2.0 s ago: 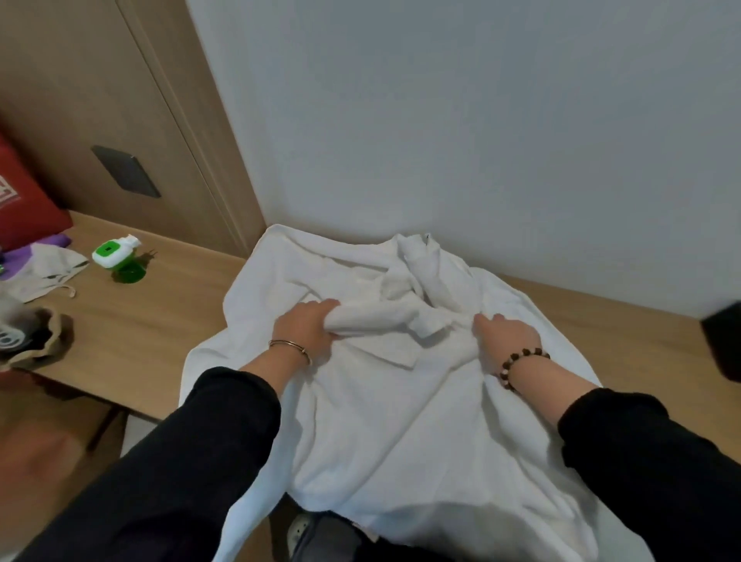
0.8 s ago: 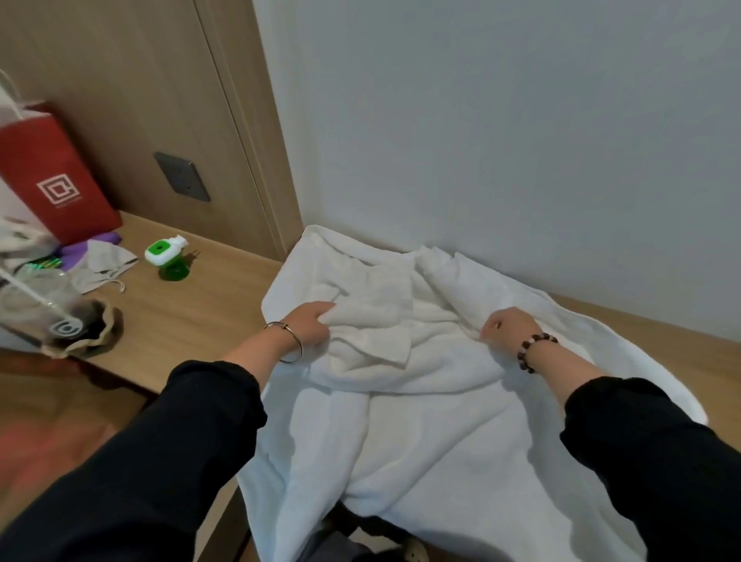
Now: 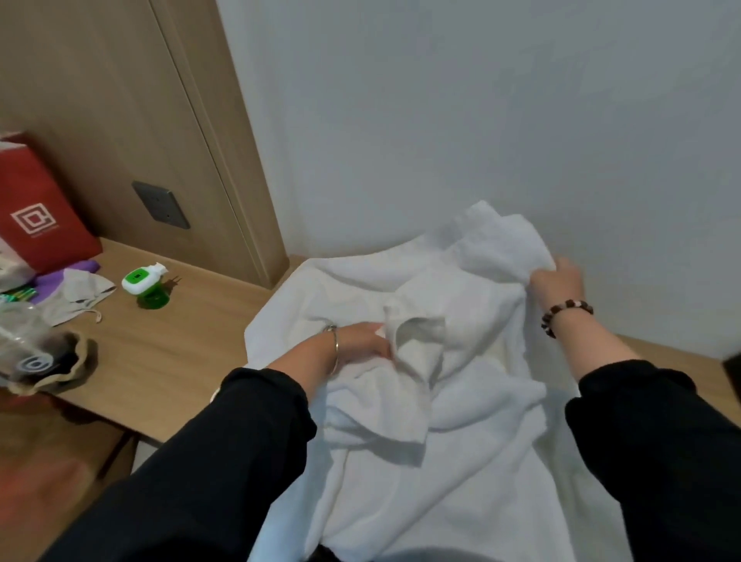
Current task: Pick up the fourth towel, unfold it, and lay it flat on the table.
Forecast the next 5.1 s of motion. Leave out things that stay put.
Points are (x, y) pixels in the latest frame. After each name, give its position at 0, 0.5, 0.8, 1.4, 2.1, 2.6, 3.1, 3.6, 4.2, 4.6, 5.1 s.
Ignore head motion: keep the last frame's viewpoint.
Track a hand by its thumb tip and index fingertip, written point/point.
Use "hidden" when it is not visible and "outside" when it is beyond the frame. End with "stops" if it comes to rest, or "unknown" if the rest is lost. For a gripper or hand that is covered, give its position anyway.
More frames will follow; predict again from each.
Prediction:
large white towel: (428, 394) (420, 411) (419, 416) (401, 394) (387, 413) (396, 432) (447, 423) (451, 419) (396, 387) (397, 373) (393, 373)
left hand: (399, 358)/(408, 345) (376, 317)/(379, 318) (267, 373)/(276, 371) (215, 412)/(222, 421) (270, 450)/(285, 411) (319, 408)/(321, 389) (382, 420)/(384, 394) (331, 379)/(345, 375) (246, 346)/(259, 356) (236, 378)/(238, 320) (224, 340)/(194, 323)
right hand: (534, 283)/(532, 272) (453, 316)/(452, 294) (393, 329)/(396, 279) (316, 417)/(308, 408) (365, 466)/(371, 466) (438, 384)/(509, 376) (516, 405)/(536, 353) (381, 339)/(396, 317) (384, 288)/(389, 305) (337, 350)/(353, 350) (334, 333)/(337, 350)

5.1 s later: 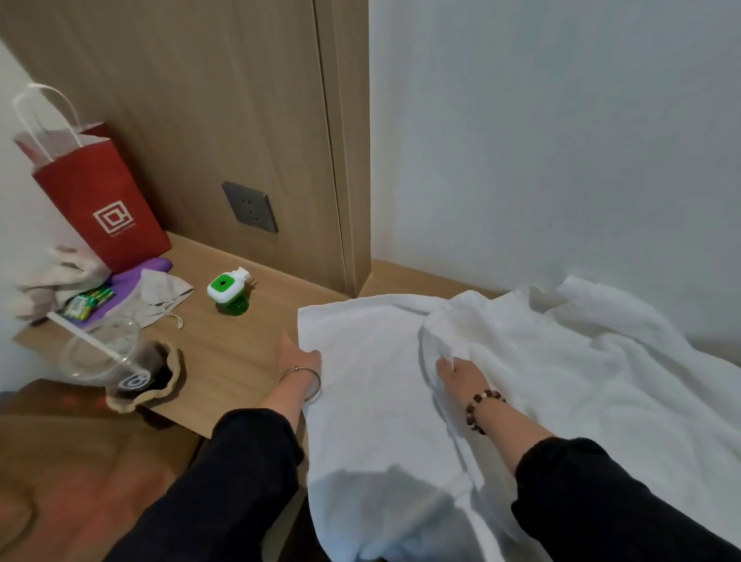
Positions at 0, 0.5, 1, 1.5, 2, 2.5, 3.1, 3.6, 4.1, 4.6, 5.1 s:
large white towel: (509, 406) (489, 415) (531, 414) (504, 442) (504, 445) (505, 450) (497, 455) (489, 442) (490, 426) (458, 403) (512, 204)
left hand: (314, 355)/(279, 333) (340, 289)/(342, 307) (369, 320)/(374, 337) (386, 348)/(393, 367) (391, 347)/(406, 349) (405, 372)/(409, 368) (402, 382)/(409, 382) (382, 372)/(394, 373) (383, 330)/(377, 347) (367, 263)/(365, 273) outside
right hand: (442, 357)/(441, 374) (443, 352)/(445, 372) (417, 325)/(429, 352) (410, 345)/(406, 343) (401, 353)/(410, 356) (405, 359)/(416, 361) (399, 369)/(411, 366) (407, 364)/(415, 358) (399, 330)/(411, 327) (452, 285)/(467, 298) outside

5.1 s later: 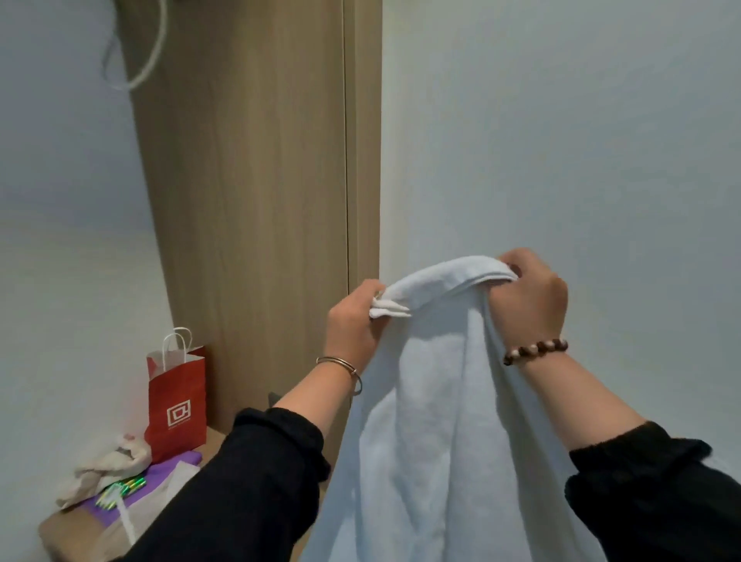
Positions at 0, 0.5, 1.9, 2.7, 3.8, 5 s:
large white towel: (446, 435) (424, 501) outside outside outside outside
left hand: (392, 306)/(384, 301) (341, 350)/(333, 346) (356, 422)/(360, 416) (344, 459)/(350, 465) (327, 480)/(328, 490) (305, 499)/(314, 491)
right hand: (497, 275)/(492, 282) (458, 374)/(485, 384) (510, 440)/(522, 445) (536, 474)/(537, 470) (511, 499)/(521, 501) (432, 465)/(440, 469)

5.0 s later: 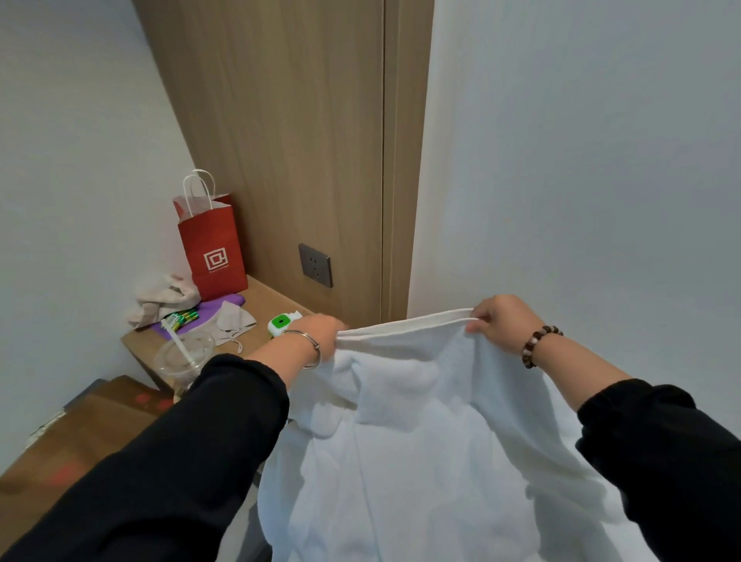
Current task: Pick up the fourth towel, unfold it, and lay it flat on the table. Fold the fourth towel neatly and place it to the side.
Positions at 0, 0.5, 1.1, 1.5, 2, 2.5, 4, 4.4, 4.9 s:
large white towel: (423, 452) (456, 474) (460, 511) (442, 560) outside outside outside (454, 475) (442, 484)
left hand: (334, 342)/(343, 336) (421, 329)/(416, 334) (377, 415)/(380, 403) (359, 449)/(358, 451) (248, 492)/(254, 497) (94, 482)/(113, 480) (350, 348)/(340, 344) (443, 424)/(440, 388) (436, 438)/(435, 408)
right hand: (465, 324)/(474, 329) (464, 342)/(460, 311) (514, 445)/(513, 430) (486, 523)/(492, 527) (298, 535)/(305, 549) (312, 482)/(311, 475) (590, 418)/(578, 399) (500, 441)/(508, 410) (489, 458)/(489, 423)

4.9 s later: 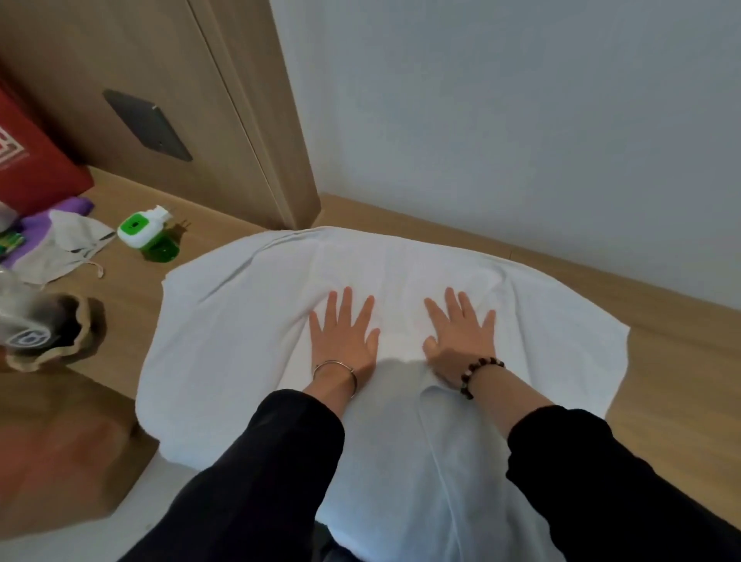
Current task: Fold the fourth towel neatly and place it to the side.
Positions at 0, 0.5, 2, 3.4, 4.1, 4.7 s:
large white towel: (382, 371) (372, 375) (415, 399) (399, 427) (400, 421) (399, 402)
left hand: (370, 325)/(366, 292) (449, 345)/(451, 318) (510, 421)/(509, 375) (521, 484)/(529, 437) (439, 431)/(407, 398) (489, 420)/(480, 379)
right hand: (430, 335)/(429, 296) (541, 359)/(547, 328) (605, 451)/(581, 460) outside (575, 519)/(558, 481) (606, 388)/(595, 406)

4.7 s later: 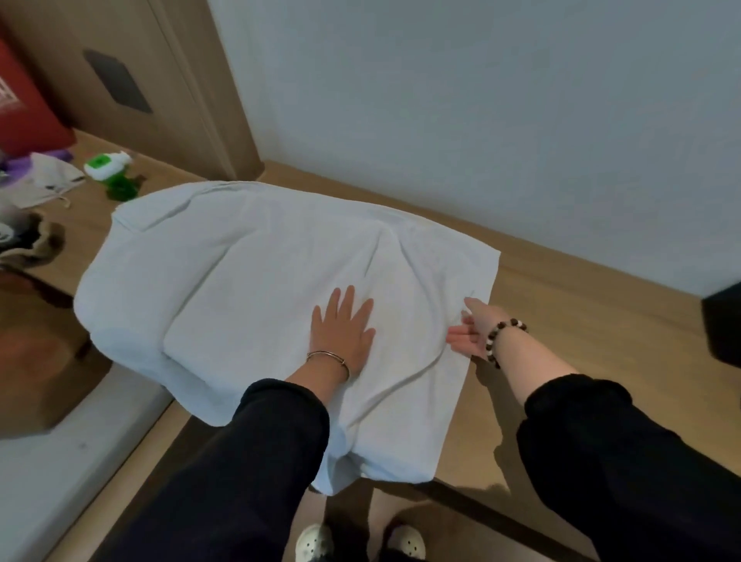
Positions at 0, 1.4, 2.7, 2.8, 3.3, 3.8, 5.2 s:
large white towel: (295, 307) (305, 307) (300, 327) (296, 330) (296, 325) (298, 330) (301, 331)
left hand: (367, 324)/(366, 296) (374, 333)/(370, 296) (332, 395)/(352, 364) (335, 397)/(352, 365) (342, 405)/(354, 368) (334, 400)/(353, 367) (313, 393)/(313, 339)
right hand: (459, 300)/(454, 318) (466, 286)/(456, 312) (389, 445)/(388, 454) (405, 457)/(403, 463) (414, 490)/(415, 506) (409, 489)/(413, 490) (430, 408)/(433, 434)

